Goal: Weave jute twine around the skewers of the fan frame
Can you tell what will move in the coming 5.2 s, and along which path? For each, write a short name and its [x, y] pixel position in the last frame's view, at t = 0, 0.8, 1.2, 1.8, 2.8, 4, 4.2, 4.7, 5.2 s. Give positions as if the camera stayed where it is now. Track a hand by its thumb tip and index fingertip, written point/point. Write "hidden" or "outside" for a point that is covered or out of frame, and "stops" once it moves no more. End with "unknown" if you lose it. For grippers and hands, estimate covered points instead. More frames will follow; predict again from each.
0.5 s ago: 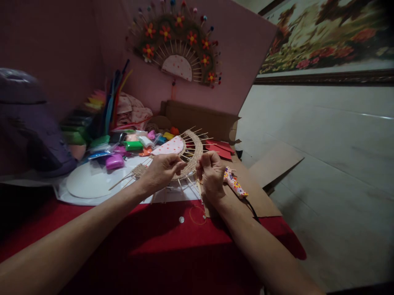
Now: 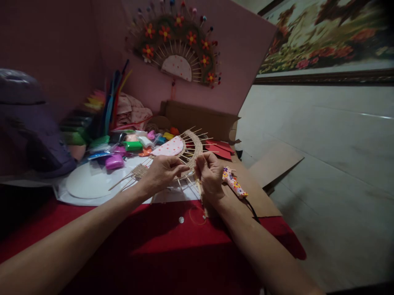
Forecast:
short strand of jute twine: [193, 166] [188, 159] [182, 158] [183, 158] [179, 157] [182, 162] [182, 163] [186, 164] [190, 168]
left hand: [189, 167]/[183, 176] [186, 163]/[187, 162] [178, 156]/[180, 160] [180, 158]/[183, 160] [175, 157]/[176, 160] [178, 153]/[176, 157] [178, 157]/[177, 154] [181, 163]/[183, 160] [199, 188]/[201, 198]
right hand: [198, 155]/[198, 163] [196, 152]/[184, 162] [195, 154]/[181, 159] [201, 152]/[187, 153] [201, 152]/[186, 152] [205, 148]/[192, 148] [207, 147]/[192, 149] stops

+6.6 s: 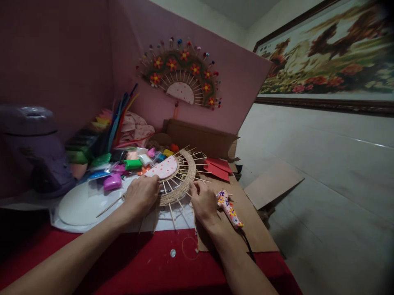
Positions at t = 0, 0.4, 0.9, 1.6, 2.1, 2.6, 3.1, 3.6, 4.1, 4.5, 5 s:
skewer fan frame with pink dotted centre and jute band: [168, 179] [170, 175] [172, 176] [175, 183] [174, 187] [174, 189] [173, 186] [167, 180] stops
short strand of jute twine: hidden hidden hidden hidden [200, 153] [198, 150] [196, 144] [174, 174] [179, 178] hidden hidden
left hand: [160, 185]/[157, 185] [151, 182]/[157, 175] [152, 178]/[158, 173] [156, 180]/[161, 177] [157, 182]/[161, 182] [155, 184]/[161, 182] [158, 181]/[160, 181] [153, 175]/[153, 175] [153, 176]/[154, 175] [156, 175]/[153, 178] [153, 193]/[158, 195]
right hand: [192, 183]/[190, 187] [191, 185]/[188, 187] [183, 191]/[180, 195] [202, 161]/[203, 170] [205, 158]/[202, 159] [196, 153]/[192, 152] [197, 140]/[195, 140] [177, 182]/[171, 174] [181, 183]/[177, 179] [180, 182]/[181, 189] [182, 198]/[175, 197]

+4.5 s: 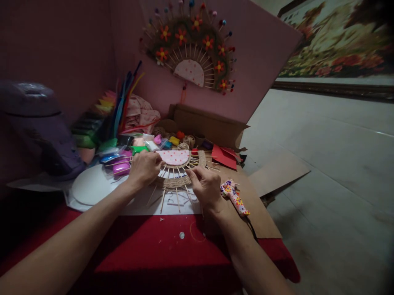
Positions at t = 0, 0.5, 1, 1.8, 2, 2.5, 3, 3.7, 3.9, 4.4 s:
left hand: [163, 161]/[160, 165] [161, 180]/[165, 182] [158, 183]/[166, 186] [165, 185]/[163, 186] stops
right hand: [188, 170]/[189, 176] [190, 186]/[183, 184] [187, 187]/[180, 186] [180, 192]/[174, 187] [175, 196]/[169, 190] [174, 199]/[169, 197] [175, 199]/[170, 198] [174, 199]/[169, 197] [174, 200]/[168, 196] [174, 196]/[167, 192]

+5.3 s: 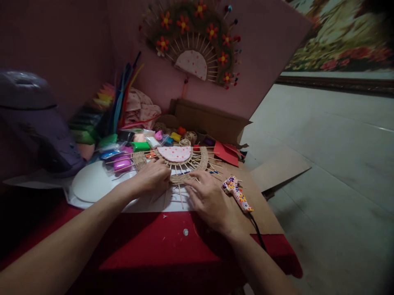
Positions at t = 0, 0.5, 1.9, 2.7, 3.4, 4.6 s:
flower-patterned hot glue gun: [238, 193] [238, 194] [191, 191] [191, 191] [192, 194] [239, 195]
right hand: [189, 188]/[183, 183] [231, 195]/[237, 186] [181, 192]/[186, 199] [181, 193]/[186, 200] [184, 193]/[186, 202] [237, 193]/[242, 189]

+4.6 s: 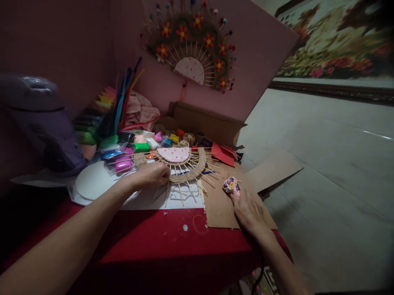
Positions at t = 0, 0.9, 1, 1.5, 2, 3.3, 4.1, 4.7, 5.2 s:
left hand: [164, 180]/[165, 182] [164, 180]/[166, 183] [165, 181]/[166, 184] [166, 181]/[164, 184] [166, 180]/[166, 181] [164, 178]/[167, 181] [162, 170]/[167, 172] [170, 171]/[171, 175] [185, 179]/[184, 179]
right hand: [234, 192]/[239, 188] [176, 184]/[170, 181] [177, 185]/[170, 182] [179, 186]/[170, 184] [178, 187]/[170, 184] [178, 187]/[169, 186] [179, 185]/[169, 183] [199, 175]/[189, 174] [196, 174]/[192, 175]

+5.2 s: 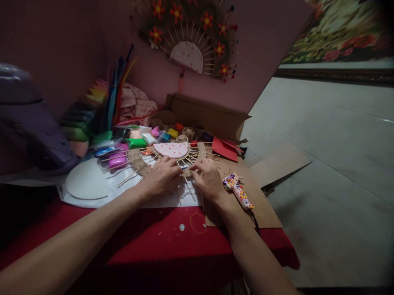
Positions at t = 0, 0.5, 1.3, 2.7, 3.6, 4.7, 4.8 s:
flower-patterned hot glue gun: [238, 190] [238, 190] [238, 190] [238, 190] [238, 190] [244, 178] [236, 176]
right hand: [193, 170]/[189, 172] [192, 173]/[187, 174] [188, 174]/[187, 175] [186, 174]/[185, 174] [187, 172]/[186, 174] [236, 179]/[235, 182] [226, 184]/[227, 185]

